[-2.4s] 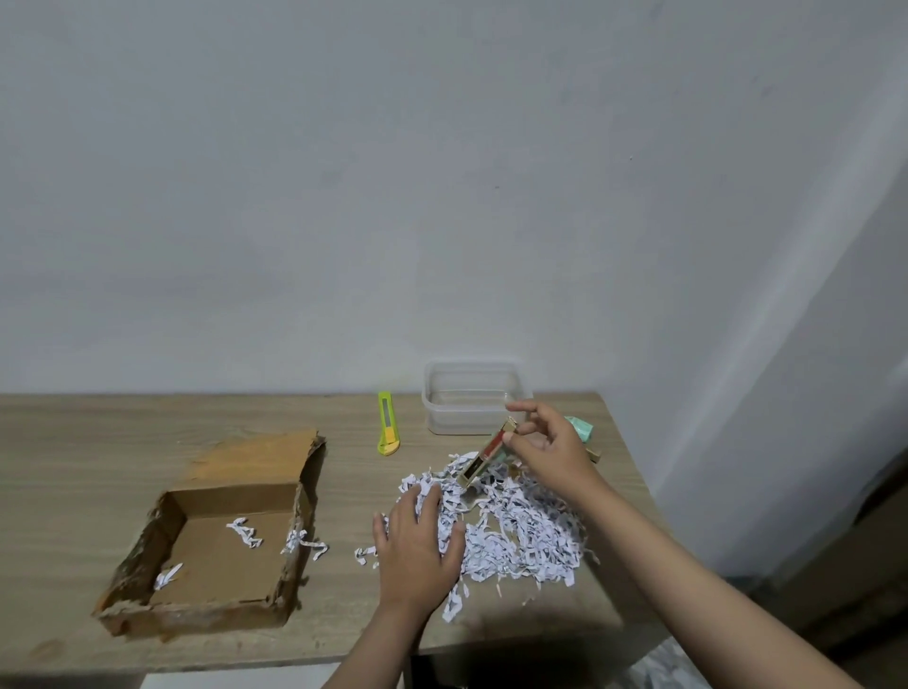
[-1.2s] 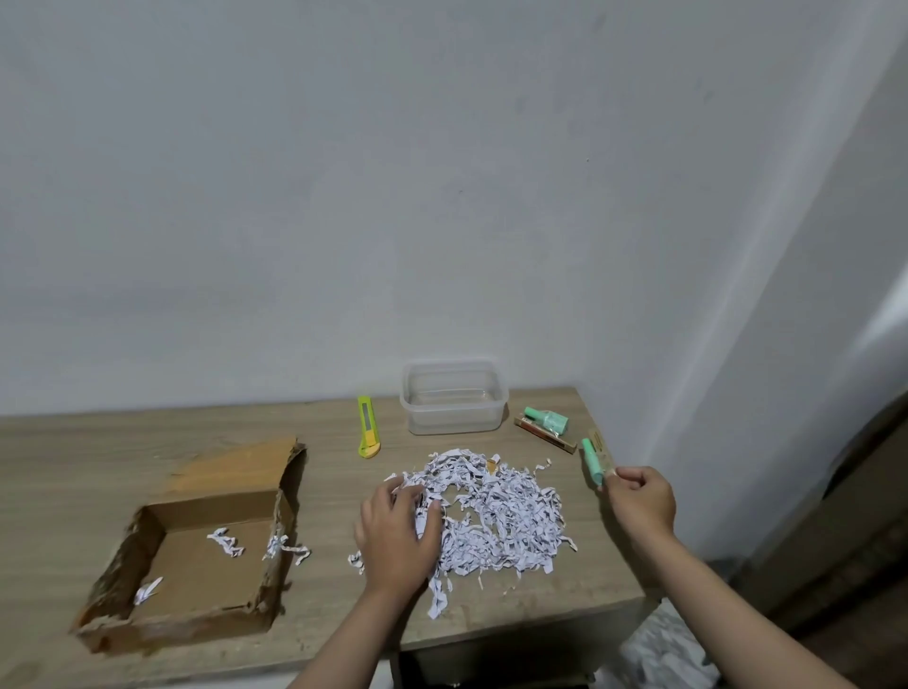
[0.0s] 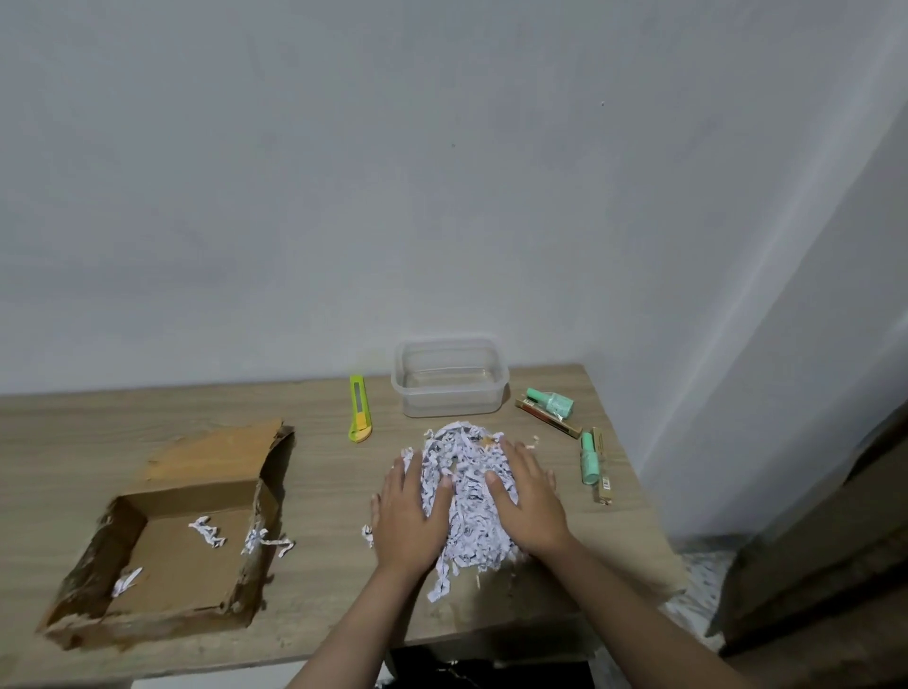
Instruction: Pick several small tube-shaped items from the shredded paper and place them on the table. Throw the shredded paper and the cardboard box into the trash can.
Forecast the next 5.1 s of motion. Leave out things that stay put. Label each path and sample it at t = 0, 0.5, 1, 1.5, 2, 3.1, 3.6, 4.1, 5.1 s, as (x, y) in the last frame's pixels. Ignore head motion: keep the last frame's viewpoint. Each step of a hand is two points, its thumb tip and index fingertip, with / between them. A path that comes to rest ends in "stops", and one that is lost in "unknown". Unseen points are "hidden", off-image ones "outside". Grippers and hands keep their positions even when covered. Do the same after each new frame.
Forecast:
pile of white shredded paper: (465, 497) (466, 503) (461, 547) outside outside outside stops
left hand: (446, 478)/(420, 448) (442, 474)/(454, 453) (429, 527)/(444, 496) outside outside outside outside (373, 589)/(374, 608) (403, 557)/(381, 526)
right hand: (488, 471)/(500, 437) (476, 469)/(465, 455) (474, 517)/(461, 500) outside outside outside outside (442, 666)/outside (438, 571)/(428, 532)

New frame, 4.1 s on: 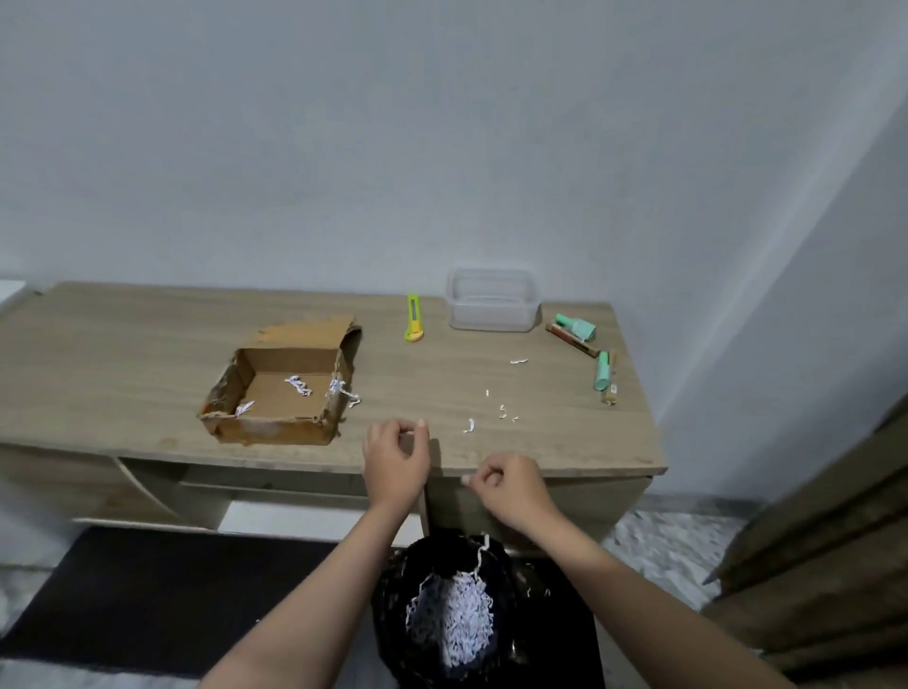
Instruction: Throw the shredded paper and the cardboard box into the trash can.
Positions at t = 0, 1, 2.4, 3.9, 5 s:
left hand: (421, 422)/(420, 437) (442, 415)/(427, 397) (415, 464)/(416, 424) (427, 471)/(419, 426) (410, 489)/(405, 457)
right hand: (466, 481)/(480, 495) (468, 429)/(463, 405) (481, 437)/(489, 423) (481, 427)/(485, 439) (458, 522)/(450, 528)

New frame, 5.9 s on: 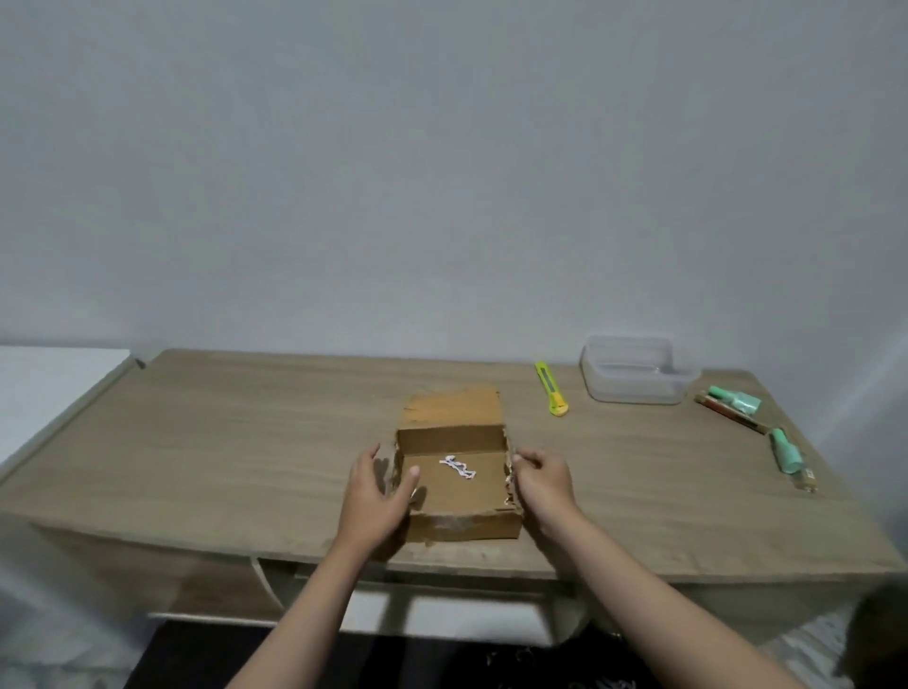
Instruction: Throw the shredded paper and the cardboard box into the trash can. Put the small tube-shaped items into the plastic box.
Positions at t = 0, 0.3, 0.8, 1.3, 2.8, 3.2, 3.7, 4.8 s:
brown cardboard box: (457, 476) (445, 475) (447, 475) (448, 470) outside outside outside hidden
slim gold and brown tube: (799, 465) (799, 465) (799, 465) (799, 465) (799, 465) (799, 465) (799, 465) (764, 368)
mint green tube: (785, 450) (785, 450) (785, 450) (785, 450) (785, 450) (785, 450) (785, 450) (765, 384)
left hand: (415, 470)/(378, 442) (423, 470)/(399, 442) (419, 473)/(394, 439) (393, 456)/(394, 438) outside outside/(602, 653) (706, 605)/(674, 552) (667, 465)/(622, 434)
right hand: (515, 458)/(505, 455) (495, 481)/(486, 462) (509, 402)/(507, 414) (547, 406)/(514, 410) outside outside/(775, 641) (788, 581)/(787, 554) (775, 391)/(762, 369)

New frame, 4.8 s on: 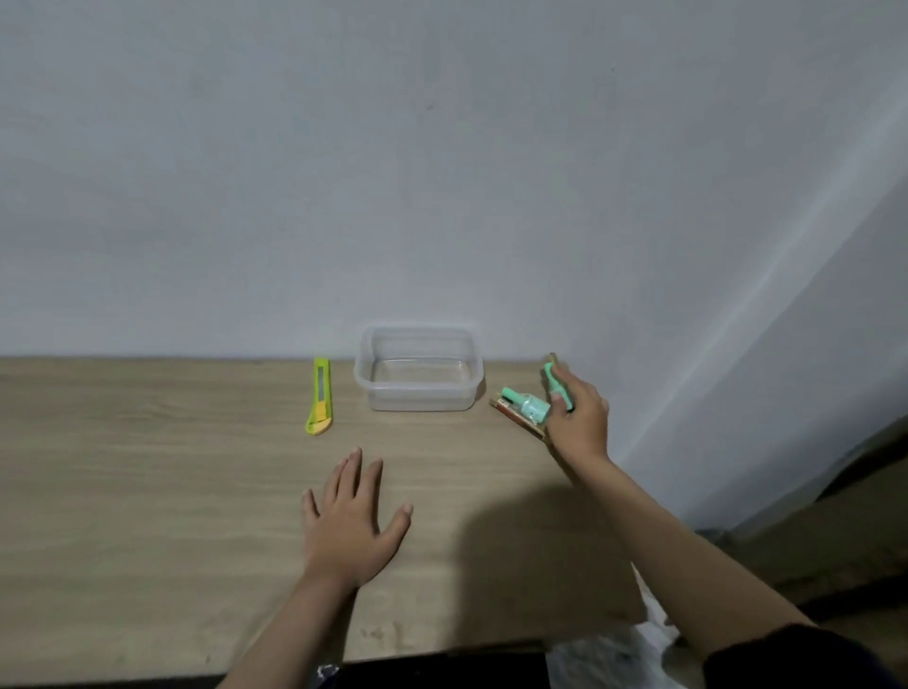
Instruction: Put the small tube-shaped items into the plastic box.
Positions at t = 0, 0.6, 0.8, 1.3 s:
slim gold and brown tube: (558, 368) (511, 389) (513, 373) (404, 342)
mint green tube: (558, 386) (522, 394) (529, 380) (420, 338)
mint green small bottle: (528, 405) (517, 409) (522, 395) (419, 351)
slim reddish-brown tube: (518, 418) (504, 416) (507, 398) (420, 369)
right hand: (562, 397)/(554, 369) (502, 425)/(514, 383) (505, 409)/(521, 363) (410, 372)/(406, 331)

